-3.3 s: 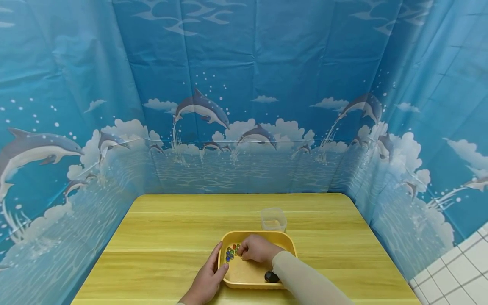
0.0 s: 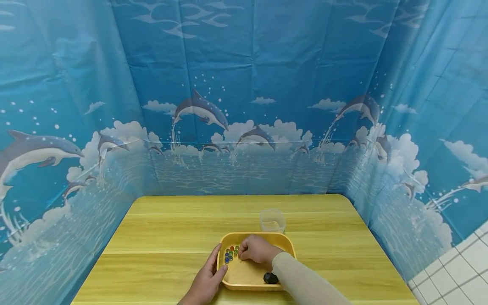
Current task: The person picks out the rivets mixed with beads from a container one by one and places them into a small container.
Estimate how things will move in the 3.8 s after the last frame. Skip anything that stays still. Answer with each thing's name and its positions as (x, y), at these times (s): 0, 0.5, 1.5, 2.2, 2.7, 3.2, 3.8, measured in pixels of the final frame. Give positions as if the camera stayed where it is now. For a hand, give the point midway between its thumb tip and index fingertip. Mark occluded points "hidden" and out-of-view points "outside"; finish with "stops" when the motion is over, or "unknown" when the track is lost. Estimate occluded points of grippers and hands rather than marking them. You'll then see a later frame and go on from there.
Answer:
small metal rivet: (239, 258) (241, 255) (242, 248) (245, 240) (249, 232) (254, 227) (260, 221)
right hand: (247, 258) (248, 256) (251, 250) (253, 242) (257, 232) (261, 226) (267, 221)

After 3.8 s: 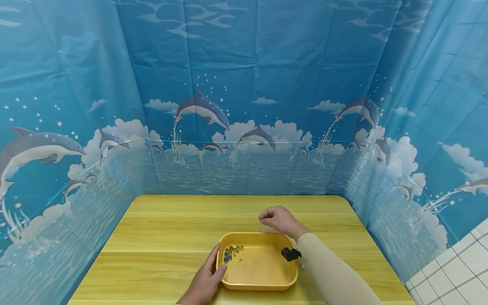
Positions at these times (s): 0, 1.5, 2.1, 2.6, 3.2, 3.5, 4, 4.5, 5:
right hand: (267, 220) (275, 216) (276, 217) (274, 217) (267, 220) (262, 224) (256, 230) (252, 237) (249, 241)

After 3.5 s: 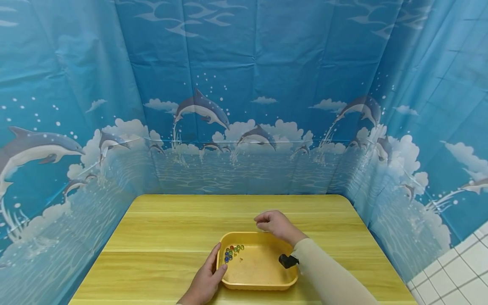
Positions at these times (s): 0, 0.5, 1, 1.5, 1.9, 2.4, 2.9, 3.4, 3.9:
right hand: (263, 223) (256, 230) (253, 237) (250, 241) (248, 245) (248, 248) (247, 251) (245, 255) (244, 257)

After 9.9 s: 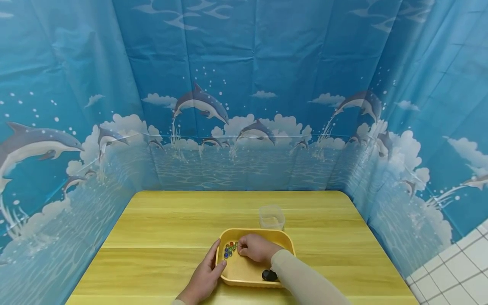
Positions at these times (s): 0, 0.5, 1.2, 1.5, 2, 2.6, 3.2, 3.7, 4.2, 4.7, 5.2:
small metal rivet: hidden hidden (241, 250) (243, 243) (253, 226) (266, 213) (270, 211) hidden hidden hidden hidden
right hand: (247, 254) (247, 253) (249, 250) (252, 242) (262, 225) (275, 212) (278, 211) (278, 210) (275, 209) (257, 216) (245, 227)

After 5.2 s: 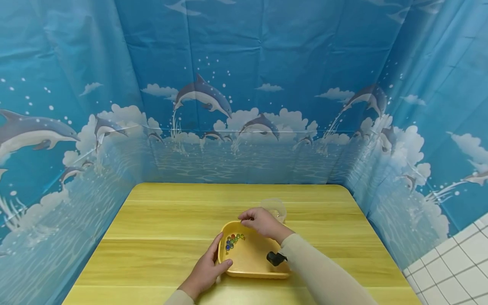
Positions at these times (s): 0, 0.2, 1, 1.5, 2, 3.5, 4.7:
right hand: (247, 221) (244, 225) (241, 236) (241, 241) (242, 245) (243, 250) (245, 249)

